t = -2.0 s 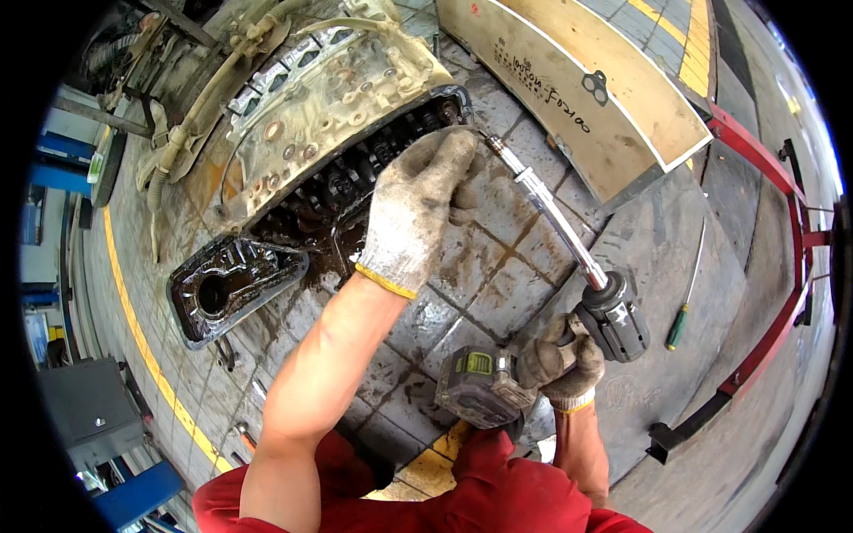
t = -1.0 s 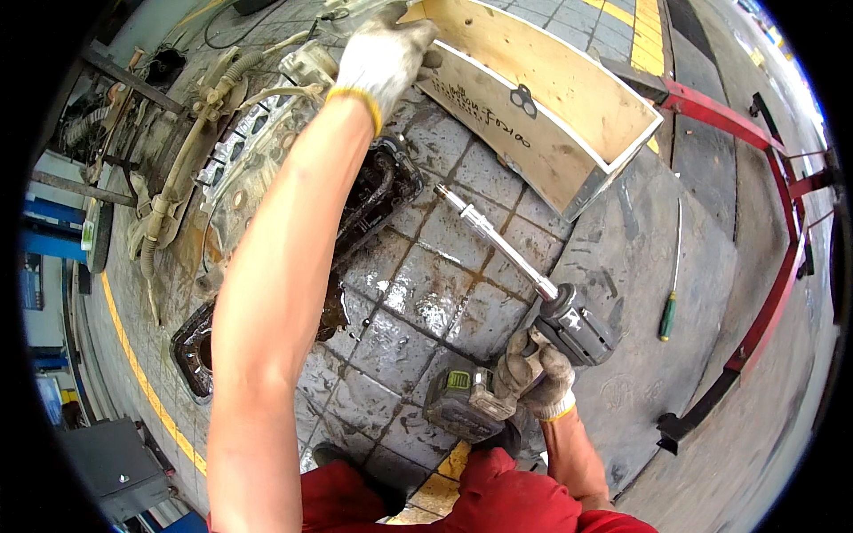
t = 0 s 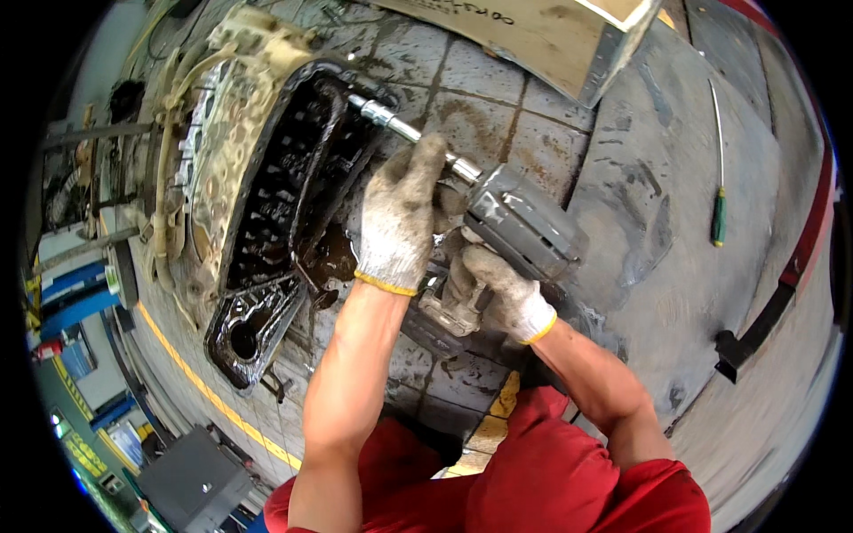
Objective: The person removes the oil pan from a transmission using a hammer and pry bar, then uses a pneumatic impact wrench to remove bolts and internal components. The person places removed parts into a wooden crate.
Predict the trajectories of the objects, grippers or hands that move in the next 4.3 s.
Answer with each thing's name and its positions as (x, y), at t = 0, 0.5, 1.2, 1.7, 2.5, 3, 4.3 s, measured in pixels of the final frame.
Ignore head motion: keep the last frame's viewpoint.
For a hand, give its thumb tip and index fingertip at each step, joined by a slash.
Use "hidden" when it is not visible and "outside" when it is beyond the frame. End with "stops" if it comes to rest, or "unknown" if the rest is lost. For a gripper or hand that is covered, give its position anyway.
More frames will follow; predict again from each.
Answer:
cordless impact wrench with socket extension: (522, 224) (522, 231) (538, 230) (605, 240) (618, 243) (547, 279) (428, 334)
left hand: (436, 136)/(457, 159) (431, 141)/(463, 157) (453, 146)/(478, 170) (356, 119)/(375, 111) outside (461, 245)/(463, 247) (375, 275)/(390, 284)
right hand: (470, 260)/(461, 234) (461, 263)/(458, 243) (492, 261)/(474, 236) (589, 284)/(543, 274) (596, 285)/(554, 273) (511, 324)/(487, 305) (393, 374)/(382, 328)

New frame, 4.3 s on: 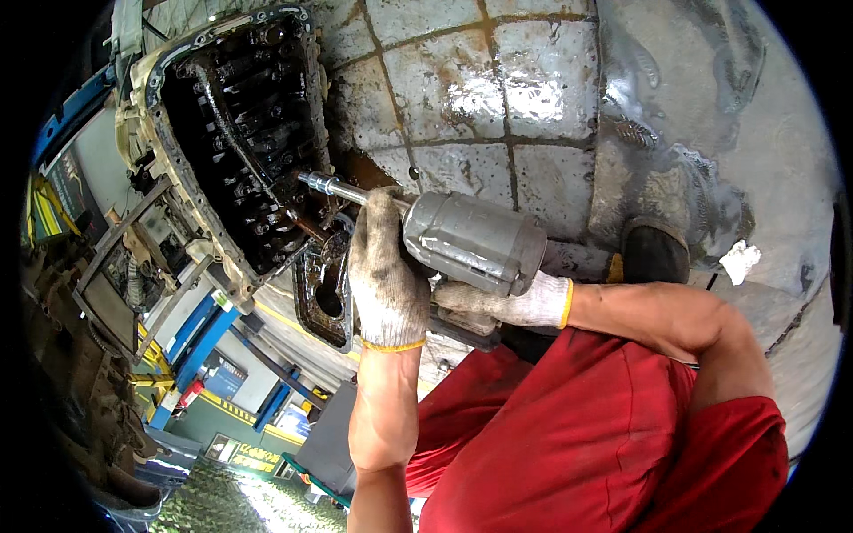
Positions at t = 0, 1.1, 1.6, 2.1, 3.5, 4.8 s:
cordless impact wrench with socket extension: (473, 243) (474, 220) (460, 249) (471, 248) (783, 175) hidden
bent oil pickup tube: (247, 157) (247, 157) (247, 157) (247, 157) (392, 194) outside
left hand: (369, 200)/(399, 199) (394, 180)/(408, 188) (372, 195)/(394, 190) (376, 197)/(404, 194) (412, 126)/(402, 122) outside
right hand: (441, 306)/(424, 249) (437, 283)/(424, 276) (429, 293)/(404, 244) (449, 298)/(433, 256) (688, 193)/(673, 139) unknown

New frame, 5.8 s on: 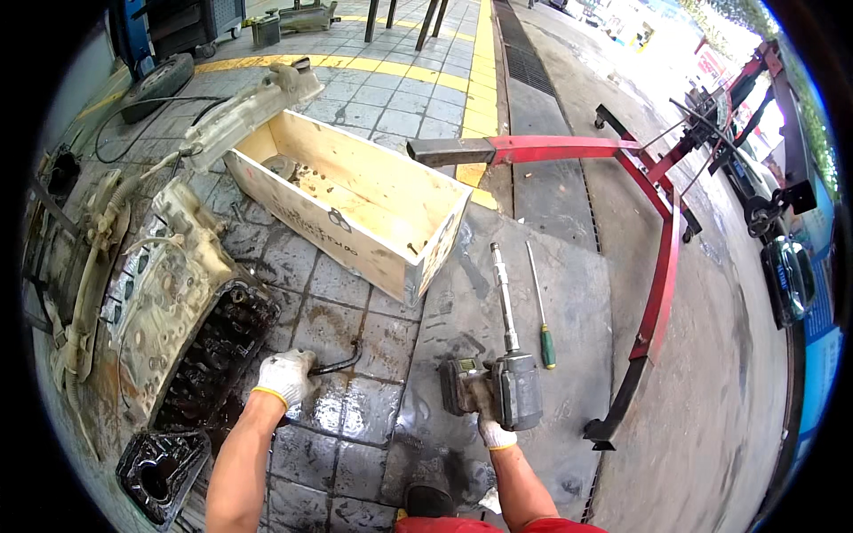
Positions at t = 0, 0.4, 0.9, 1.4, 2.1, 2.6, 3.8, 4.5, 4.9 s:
cordless impact wrench with socket extension: (516, 390) (528, 388) (535, 383) (532, 384) (533, 385) (517, 394) (530, 386) (537, 370) (552, 373)
bent oil pickup tube: (328, 368) (302, 368) (305, 370) (307, 367) (269, 376) (245, 167) hidden hidden hidden
left hand: (318, 379)/(308, 365) (278, 418)/(269, 407) (274, 395)/(264, 380) (288, 379)/(285, 352) (237, 407)/(228, 374) (252, 160)/(240, 178) (251, 444)/(252, 424) (300, 521)/(300, 509) outside/(365, 529)
right hand: (477, 385)/(488, 370) (484, 377)/(498, 358) (487, 376)/(499, 357) (488, 376)/(497, 359) (485, 379)/(499, 360) (474, 385)/(487, 367) (485, 377)/(499, 357) (494, 368)/(502, 353) (505, 369)/(505, 358)

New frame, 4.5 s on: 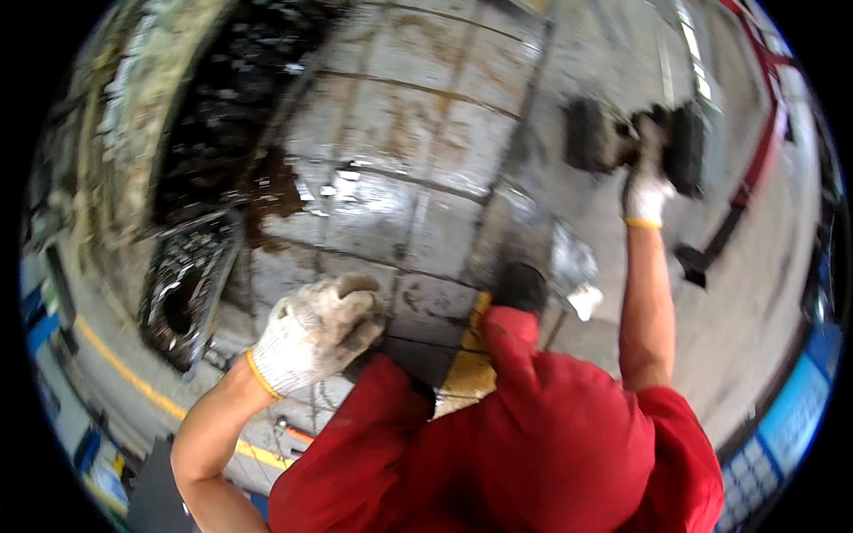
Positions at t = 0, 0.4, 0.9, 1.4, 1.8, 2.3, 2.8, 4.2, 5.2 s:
cordless impact wrench with socket extension: (692, 147) (704, 158) (719, 158) (700, 134) (682, 129) (685, 132) (679, 129) (669, 132) (647, 106)
left hand: (371, 326)/(374, 305) (449, 348)/(455, 330) (461, 360)/(460, 346) (417, 354)/(414, 330) (410, 337)/(404, 299) (369, 193)/(340, 118) (435, 378)/(436, 347) (378, 177)/(327, 120) (256, 68)/(218, 56)
right hand: (646, 124)/(651, 112) (654, 132)/(648, 122) (652, 143)/(653, 126) (643, 139)/(647, 111) (624, 133)/(630, 103) (625, 137)/(628, 109) (626, 136)/(624, 107) (621, 140)/(618, 109) (610, 118)/(625, 99)

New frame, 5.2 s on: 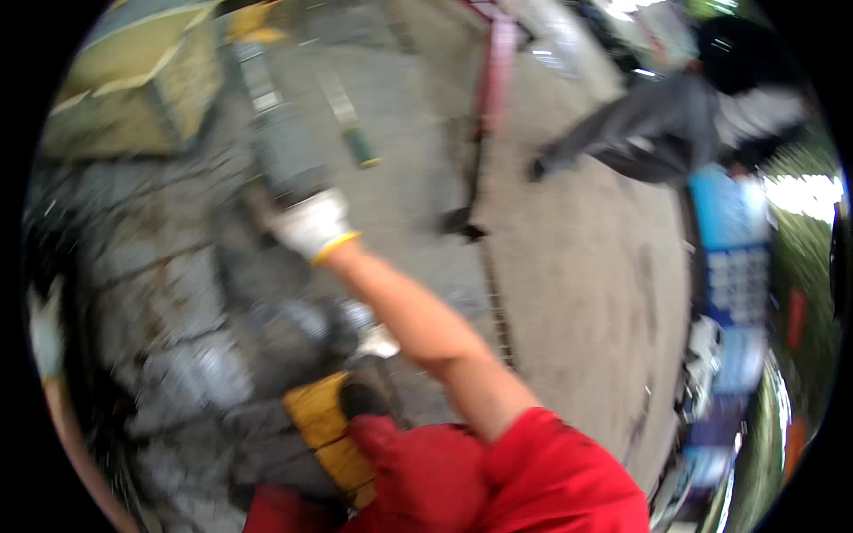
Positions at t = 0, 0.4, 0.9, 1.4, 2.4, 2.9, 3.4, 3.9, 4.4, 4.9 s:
cordless impact wrench with socket extension: (289, 153) (346, 140) (351, 143) (351, 144) (355, 141) (354, 141) (355, 139) (352, 141) (358, 139) (370, 130)
left hand: (60, 300)/(43, 295) (81, 282)/(45, 277) (78, 270)/(42, 266) (75, 270)/(43, 265) (78, 271)/(42, 263) (79, 275)/(45, 267) (78, 276)/(42, 270) (82, 269)/(48, 262) (143, 345)/(98, 311) (116, 354)/(72, 328)
right hand: (255, 194)/(274, 163) (298, 185)/(306, 162) (300, 183)/(312, 159) (302, 180)/(310, 156) (298, 190)/(314, 160) (300, 185)/(314, 159) (300, 180)/(317, 156) (297, 186)/(314, 161) (302, 180)/(316, 155) (325, 174)/(322, 145)

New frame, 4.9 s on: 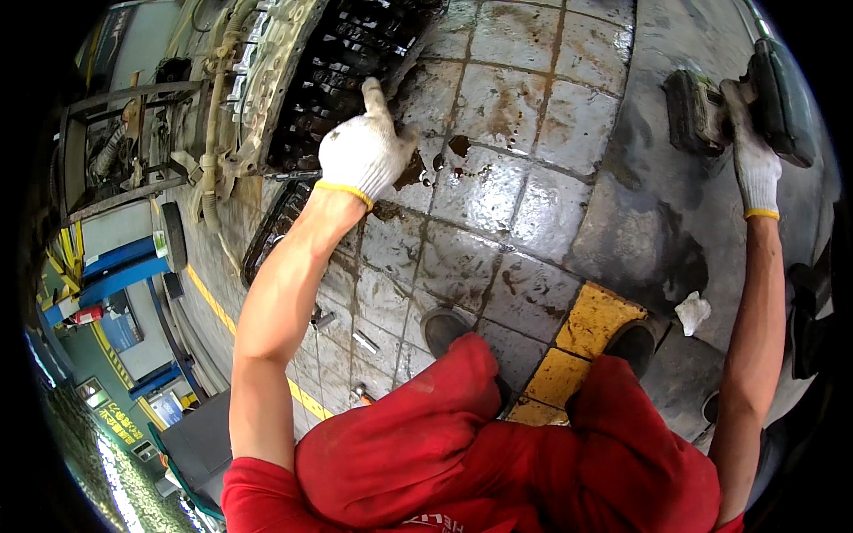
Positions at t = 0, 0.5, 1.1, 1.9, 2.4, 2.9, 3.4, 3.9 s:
curved oily metal bearing piece: hidden hidden hidden hidden (406, 159) (464, 103) (476, 109) (474, 108)
left hand: (417, 127)/(363, 82) (441, 158)/(390, 109) (401, 241)/(359, 213) (330, 191)/(316, 200) (392, 156)/(392, 168) (435, 95)/(440, 119) (456, 100)/(452, 127) (446, 99)/(449, 132)
right hand: (729, 110)/(733, 79) (749, 128)/(742, 97) (750, 128)/(742, 94) (740, 105)/(740, 90) (721, 90)/(730, 80) stops

